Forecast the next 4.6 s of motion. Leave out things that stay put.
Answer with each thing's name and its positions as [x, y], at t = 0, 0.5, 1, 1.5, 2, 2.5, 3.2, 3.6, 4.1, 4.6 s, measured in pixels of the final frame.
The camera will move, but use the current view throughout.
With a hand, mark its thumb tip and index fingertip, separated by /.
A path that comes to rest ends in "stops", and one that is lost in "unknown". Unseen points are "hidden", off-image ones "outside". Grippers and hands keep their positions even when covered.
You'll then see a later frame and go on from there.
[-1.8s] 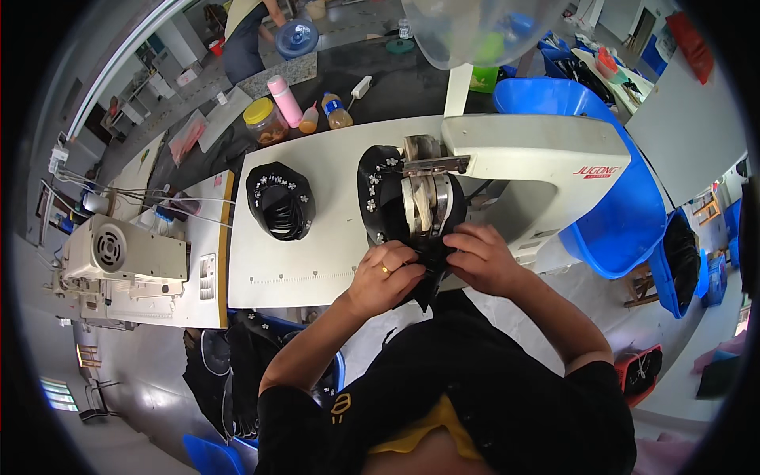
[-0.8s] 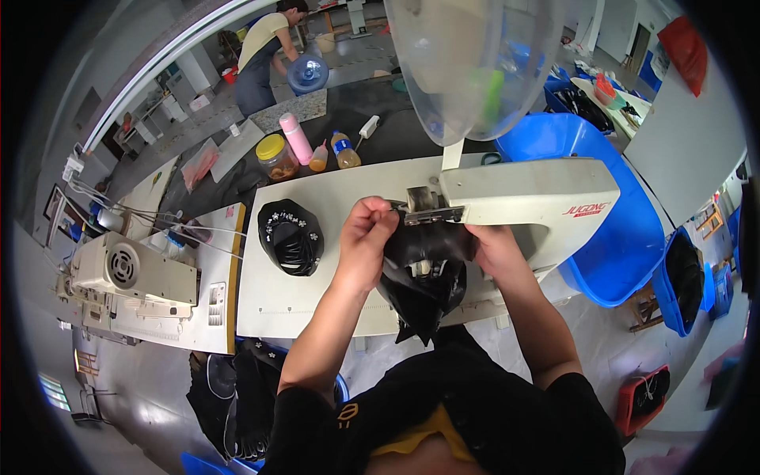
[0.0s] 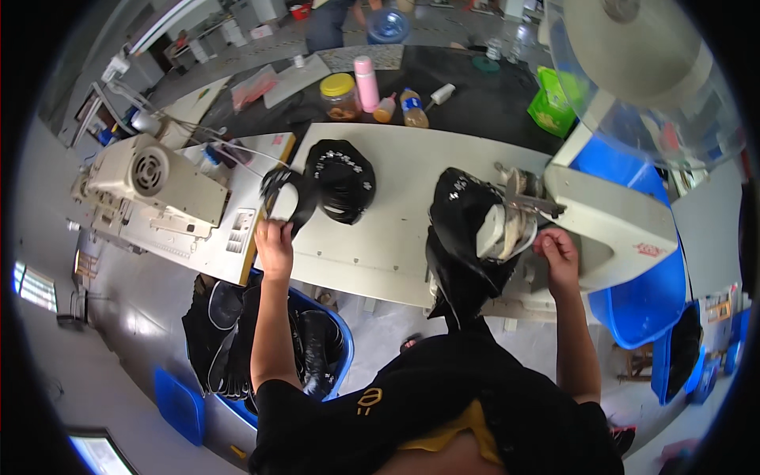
black shoe upper with white flowers: [289, 198] [294, 230] stops
black shoe upper with white flowers: [461, 243] [461, 243] [490, 266] [520, 249] [490, 174] [371, 146] [343, 168] [361, 171] stops
black shoe upper with white flowers: hidden hidden hidden hidden [465, 255] [465, 255] [465, 255] [471, 244] [511, 249] [494, 167]
left hand: [290, 225]/[285, 225] [421, 268]/[428, 254] [480, 303]/[485, 288] [486, 221]/[473, 207] [487, 141]/[484, 136] [386, 172]/[383, 162] [380, 216]/[373, 178] [465, 291]/[474, 278] [478, 219]/[475, 204] [493, 154]/[488, 151]
right hand: [543, 241]/[540, 236] [508, 292]/[510, 276] [511, 304]/[516, 290] [548, 231]/[534, 221] [554, 180]/[542, 170] [550, 181]/[539, 167] [516, 269]/[516, 253] [505, 288]/[506, 271] [536, 247]/[532, 222] [550, 175]/[538, 164]

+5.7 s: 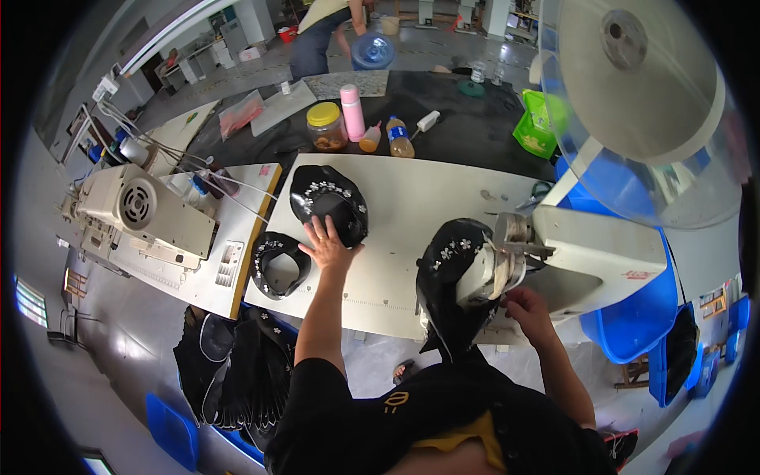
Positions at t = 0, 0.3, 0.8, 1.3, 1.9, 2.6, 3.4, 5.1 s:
black shoe upper with white flowers: [449, 283] [449, 283] [454, 293] [451, 295] [485, 316] [495, 275] [368, 156] [333, 209]
black shoe upper with white flowers: hidden hidden hidden hidden hidden [469, 315] [469, 315] [461, 293]
left hand: [362, 251]/[328, 215] [405, 270]/[402, 249] [446, 346]/[454, 340] [441, 347]/[447, 345] [464, 301]/[453, 288] [470, 238]/[468, 239] [369, 150]/[362, 140] [444, 342]/[448, 339]
right hand: [508, 303]/[506, 292] [493, 333]/[488, 319] [494, 337]/[492, 332] [486, 341]/[483, 332] [517, 297]/[516, 293] [533, 244]/[521, 227] [532, 209]/[520, 201] [482, 342]/[481, 336]

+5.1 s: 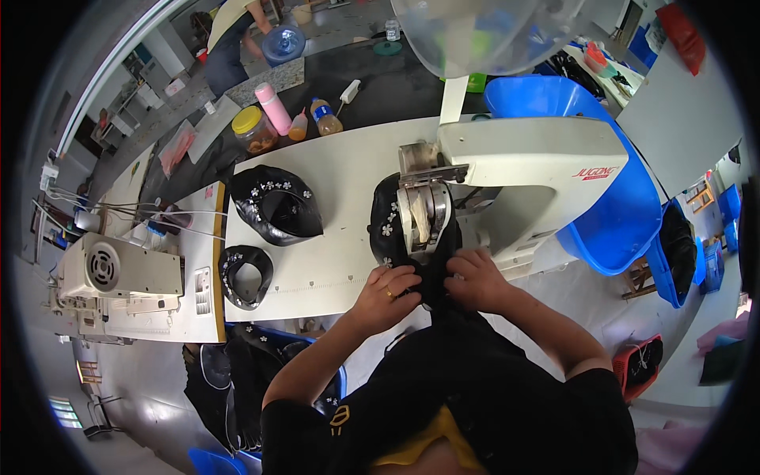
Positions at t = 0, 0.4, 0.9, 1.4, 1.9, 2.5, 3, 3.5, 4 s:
black shoe upper with white flowers: [401, 247] [418, 258] [432, 246] [424, 202] [315, 168] [246, 276] stops
black shoe upper with white flowers: hidden hidden hidden [402, 264] [402, 264] [402, 264] [392, 247] [397, 255] [409, 259]
left hand: [413, 302]/[416, 299] [418, 298]/[415, 293] [399, 243]/[381, 227] [383, 173]/[369, 162] [314, 149]/[305, 138] [275, 286]/[274, 277] [402, 289]/[408, 275] [402, 300]/[403, 291] [418, 302]/[417, 296]
right hand: [454, 292]/[450, 286] [465, 289]/[466, 280] [457, 234]/[460, 230] [464, 170]/[451, 154] [487, 156]/[474, 146] [477, 230]/[475, 228] [449, 282]/[438, 270] [447, 294]/[437, 284] [451, 288]/[455, 275]

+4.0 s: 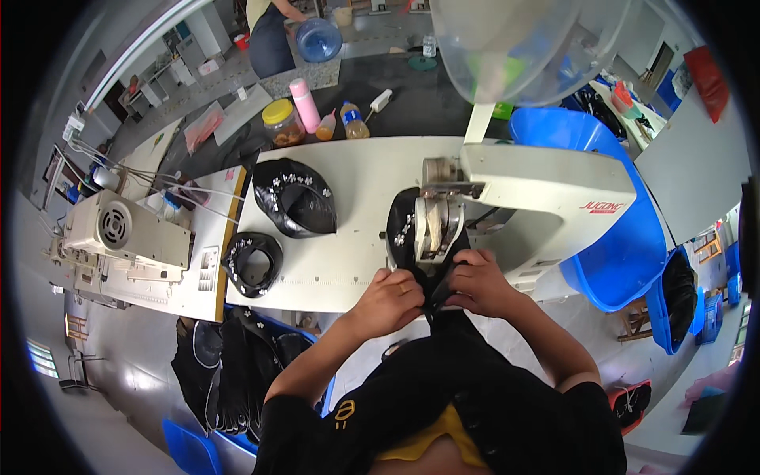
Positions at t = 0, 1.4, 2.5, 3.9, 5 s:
black shoe upper with white flowers: [418, 264] [400, 176] [251, 261] stops
black shoe upper with white flowers: hidden [415, 263] [415, 263] [434, 273] [435, 236]
left hand: [418, 311]/[418, 304] [413, 133]/[414, 145] [288, 283]/[278, 262] [414, 266]/[413, 255] [408, 199]/[390, 189]
right hand: [451, 301]/[457, 289] [488, 143]/[474, 137] [472, 261]/[473, 251] [469, 259]/[483, 254] [473, 206]/[461, 186]

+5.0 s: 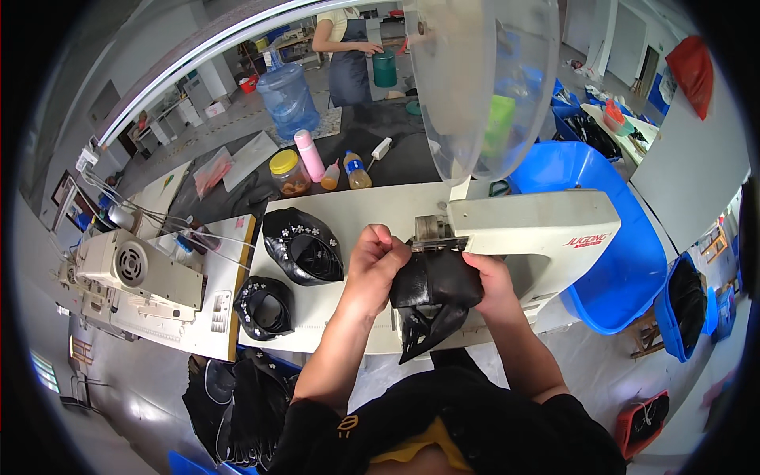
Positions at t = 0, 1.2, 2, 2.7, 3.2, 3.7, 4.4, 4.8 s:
black shoe upper with white flowers: [436, 279] [263, 307] [263, 307] [263, 307] [263, 307] [263, 307] hidden hidden
black shoe upper with white flowers: [427, 329] [427, 305] [412, 300] [412, 303] [445, 308] [411, 244] [266, 309] [267, 306]
left hand: [405, 250]/[389, 242] [436, 334]/[432, 335] [436, 357]/[433, 342] [424, 331]/[422, 326] [413, 298]/[412, 290] [413, 211]/[413, 205] [308, 329]/[308, 323] [313, 333]/[285, 307]
right hand: [465, 252]/[455, 234] [457, 321]/[461, 315] [451, 346]/[455, 332] [448, 332]/[457, 318] [465, 296]/[466, 290] [476, 223]/[466, 213] [481, 288]/[479, 291] [456, 327]/[453, 317]

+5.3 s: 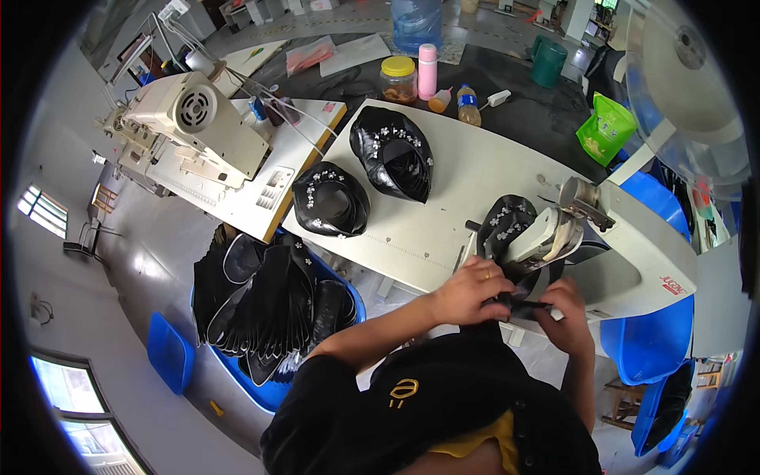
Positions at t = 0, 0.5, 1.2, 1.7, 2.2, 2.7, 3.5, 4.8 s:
left hand: [503, 311]/[513, 293] [492, 314]/[499, 300] [446, 333]/[444, 324] [441, 366]/[441, 355] [458, 381]/[461, 370] [507, 440]/[511, 433] [619, 408]/[620, 401] unknown
right hand: [535, 311]/[541, 304] [518, 315]/[520, 304] [516, 327]/[523, 307] [512, 355]/[517, 339] [522, 422]/[529, 412] outside outside [698, 390]/[695, 387]

